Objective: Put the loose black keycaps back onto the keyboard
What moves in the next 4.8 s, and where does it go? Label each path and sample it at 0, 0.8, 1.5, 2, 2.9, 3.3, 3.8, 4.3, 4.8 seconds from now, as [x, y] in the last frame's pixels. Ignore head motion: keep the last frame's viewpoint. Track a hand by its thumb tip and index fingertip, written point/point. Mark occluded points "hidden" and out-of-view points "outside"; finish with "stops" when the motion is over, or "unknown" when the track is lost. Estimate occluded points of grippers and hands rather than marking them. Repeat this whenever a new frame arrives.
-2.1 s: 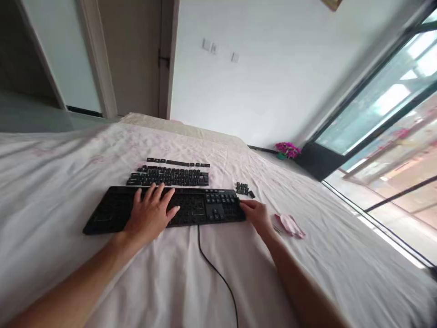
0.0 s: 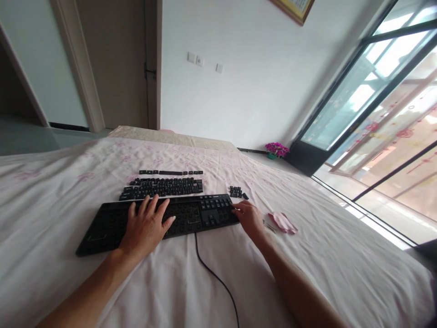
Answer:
small black keycap: [231, 189] [231, 189] [231, 189] [232, 187] [231, 186] [222, 197] [220, 206] stops
right hand: [235, 210]/[232, 206] [252, 205]/[243, 198] [238, 185]/[235, 183] [233, 188]/[231, 185] [233, 186]/[232, 185] [226, 197]/[222, 196] [222, 210]/[220, 210] [221, 209]/[220, 212] [222, 209]/[223, 215]

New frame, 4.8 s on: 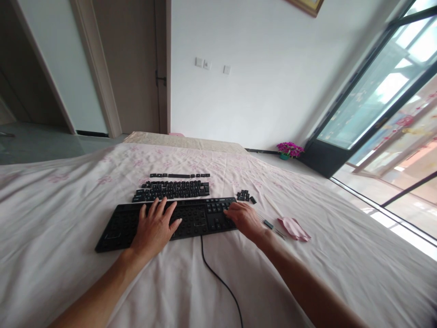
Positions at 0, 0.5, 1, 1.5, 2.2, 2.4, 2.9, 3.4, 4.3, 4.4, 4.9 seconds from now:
small black keycap: [243, 191] [243, 191] [243, 191] [244, 190] [237, 188] [231, 202] [230, 210] [231, 211] stops
right hand: [228, 214]/[229, 219] [240, 225]/[224, 214] [250, 190]/[245, 189] [245, 190]/[243, 189] [239, 189]/[237, 186] [231, 203]/[230, 200] [231, 215]/[229, 212] [232, 214]/[231, 216] [252, 194]/[245, 192] [254, 192]/[249, 190] [249, 190]/[247, 189]

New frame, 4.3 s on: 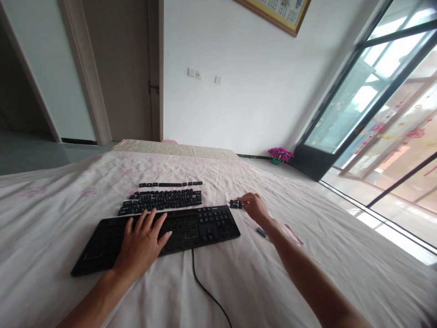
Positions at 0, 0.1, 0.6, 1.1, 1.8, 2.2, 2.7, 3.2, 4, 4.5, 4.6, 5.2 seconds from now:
small black keycap: [239, 200] [239, 200] [240, 197] [239, 197] [229, 219] stops
small black keycap: [231, 202] [231, 202] [231, 202] [231, 202] [231, 202] [231, 202] [231, 202] [231, 202] [232, 201] [224, 210] [222, 221] [220, 225]
right hand: [244, 202]/[238, 200] [246, 199]/[241, 197] [241, 198]/[240, 196] [240, 198]/[239, 196] [230, 223]/[227, 222] [228, 223]/[228, 224] [237, 229]/[226, 220] [239, 206]/[232, 206] [231, 202]/[232, 202] [225, 213]/[222, 211] [223, 223]/[221, 221] [220, 231]/[219, 228]

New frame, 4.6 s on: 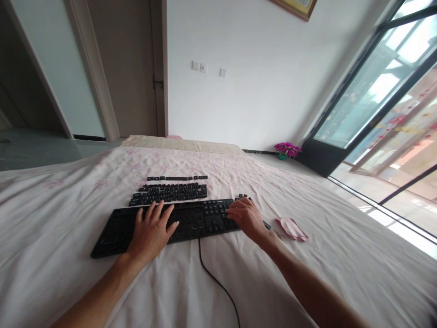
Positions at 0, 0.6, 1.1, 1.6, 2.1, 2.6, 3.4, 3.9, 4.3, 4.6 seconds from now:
small black keycap: [240, 195] [240, 195] [240, 195] [240, 195] [240, 195] [241, 195] [241, 194] [241, 194] [234, 198] [231, 215]
right hand: [228, 215]/[226, 213] [226, 222]/[224, 220] [227, 222]/[226, 221] [226, 223]/[225, 221] [233, 230]/[223, 220] [244, 200]/[238, 199] [242, 194]/[242, 195] [241, 195]/[241, 194] [235, 199]/[235, 196] [230, 221]/[231, 217]

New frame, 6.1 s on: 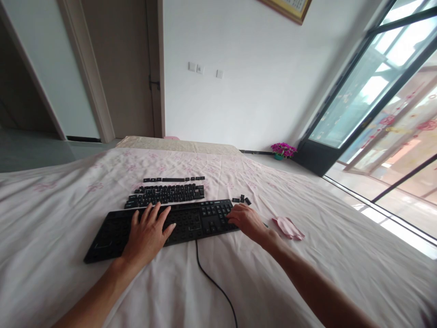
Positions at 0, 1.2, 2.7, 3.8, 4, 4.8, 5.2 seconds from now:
small black keycap: [242, 197] [242, 197] [240, 194] [233, 219] stops
right hand: [229, 219]/[228, 220] [237, 231]/[227, 226] [241, 195]/[239, 193] [233, 221]/[235, 223] [232, 221]/[236, 224] [243, 231]/[229, 221] [253, 205]/[245, 200]

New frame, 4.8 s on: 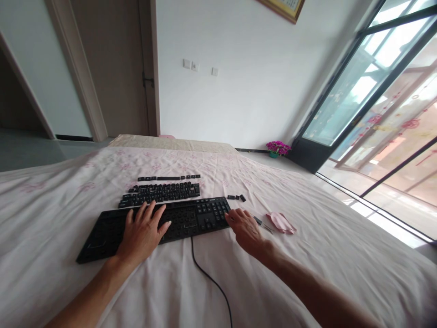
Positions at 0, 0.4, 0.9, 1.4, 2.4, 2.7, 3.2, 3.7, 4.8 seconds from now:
long black keycap: [242, 198] [242, 198] [242, 198] [243, 197] [237, 205] [237, 209] [235, 215] stops
right hand: [237, 226]/[224, 218] [247, 201]/[239, 196] [247, 201]/[245, 200] [246, 200]/[243, 197] [243, 211]/[235, 206] [241, 215]/[233, 208] [237, 222]/[233, 214] [236, 223]/[235, 221] [237, 222]/[233, 214]

